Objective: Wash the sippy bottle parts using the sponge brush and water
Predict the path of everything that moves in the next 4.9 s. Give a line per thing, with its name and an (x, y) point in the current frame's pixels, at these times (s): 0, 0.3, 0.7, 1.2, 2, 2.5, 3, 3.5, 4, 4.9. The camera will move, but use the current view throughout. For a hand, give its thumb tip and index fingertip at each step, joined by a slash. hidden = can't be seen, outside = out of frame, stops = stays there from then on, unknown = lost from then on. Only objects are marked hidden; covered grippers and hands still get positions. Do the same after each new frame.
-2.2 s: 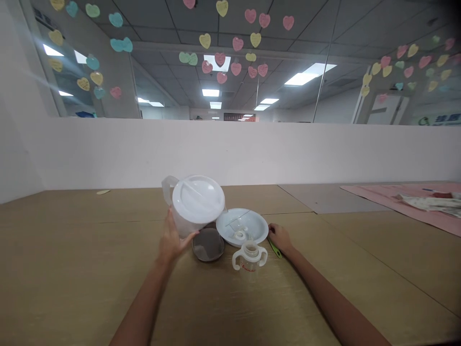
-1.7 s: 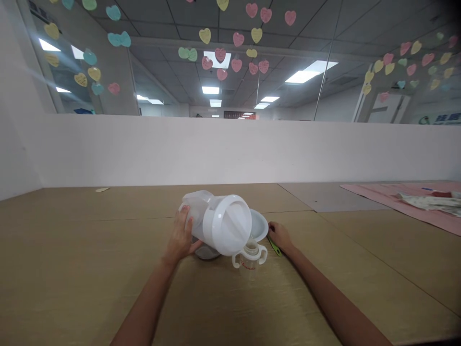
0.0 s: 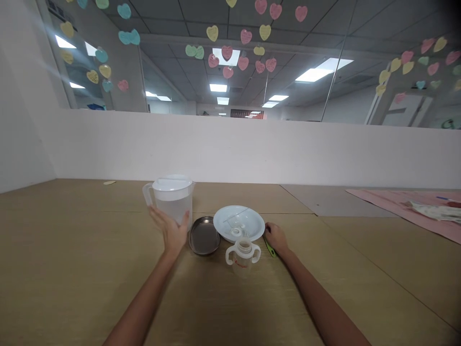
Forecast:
yellow sponge brush with green handle: (268, 244) (268, 244) (268, 244) (267, 231) (266, 205) (243, 215) (246, 223) stops
clear silicone bottle nipple: hidden hidden (230, 232) (224, 229) (214, 222) (223, 225) (226, 227) (224, 224) (229, 224) (228, 223)
left hand: (190, 214)/(158, 207) (235, 231)/(235, 233) (234, 233)/(235, 235) (227, 231)/(226, 225) (217, 221)/(222, 226) (226, 226)/(224, 226) (222, 224)/(226, 230) (223, 225)/(225, 227) (228, 227)/(228, 228) (226, 228)/(225, 227)
right hand: (268, 229)/(264, 231) (267, 229)/(264, 231) (269, 229)/(265, 231) (268, 229)/(268, 234) (269, 219)/(268, 211) (261, 226)/(252, 217) (260, 230)/(254, 224) stops

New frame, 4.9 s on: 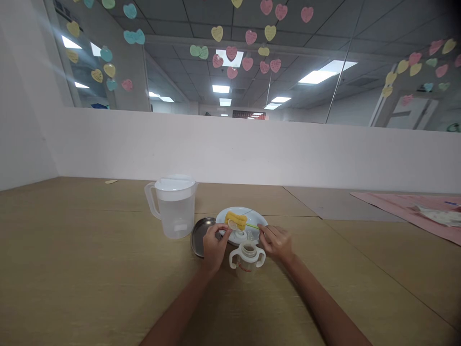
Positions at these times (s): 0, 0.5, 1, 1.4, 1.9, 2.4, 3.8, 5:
yellow sponge brush with green handle: (248, 225) (248, 226) (248, 225) (248, 225) (259, 215) (250, 217) (259, 218) (252, 226)
clear silicone bottle nipple: (231, 225) (229, 225) (234, 226) (233, 225) (222, 224) (217, 219) (209, 225) hidden
left hand: (229, 230)/(228, 229) (226, 227)/(226, 226) (230, 230)/(233, 232) (229, 228)/(231, 227) (225, 226)/(223, 226) (217, 220)/(220, 224) (211, 230)/(212, 229) (226, 233)/(228, 221)
right hand: (262, 232)/(257, 227) (262, 232)/(259, 227) (263, 232)/(259, 227) (263, 232)/(258, 227) (269, 225)/(264, 220) (265, 224)/(259, 218) (274, 224)/(267, 220) (270, 230)/(262, 227)

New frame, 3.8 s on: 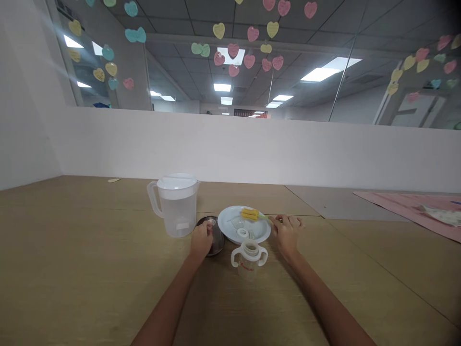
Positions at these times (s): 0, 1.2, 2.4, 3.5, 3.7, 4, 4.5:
yellow sponge brush with green handle: (261, 216) (254, 225) (250, 227) (247, 223) stops
left hand: (212, 229)/(214, 228) (228, 232)/(230, 220) (231, 232)/(230, 220) (228, 231)/(230, 219) (228, 229)/(231, 219) (230, 228)/(228, 214) (220, 220)/(224, 219)
right hand: (276, 223)/(269, 219) (272, 229)/(264, 226) (268, 232)/(259, 228) (267, 229)/(261, 221) stops

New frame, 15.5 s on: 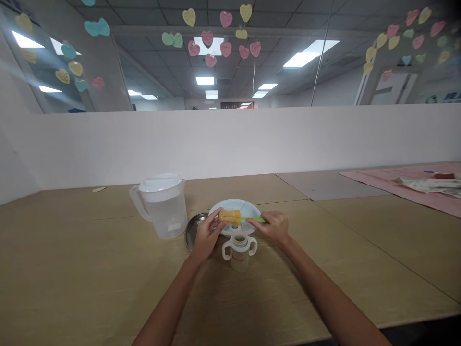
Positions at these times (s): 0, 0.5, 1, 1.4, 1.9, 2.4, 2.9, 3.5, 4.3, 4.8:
left hand: (225, 222)/(222, 209) (224, 223)/(222, 210) (222, 224)/(222, 209) (223, 224)/(222, 209) (217, 219)/(218, 206) (215, 219)/(215, 206) (216, 218)/(215, 206) (215, 218)/(214, 206) (215, 219)/(215, 206) (219, 222)/(220, 209)

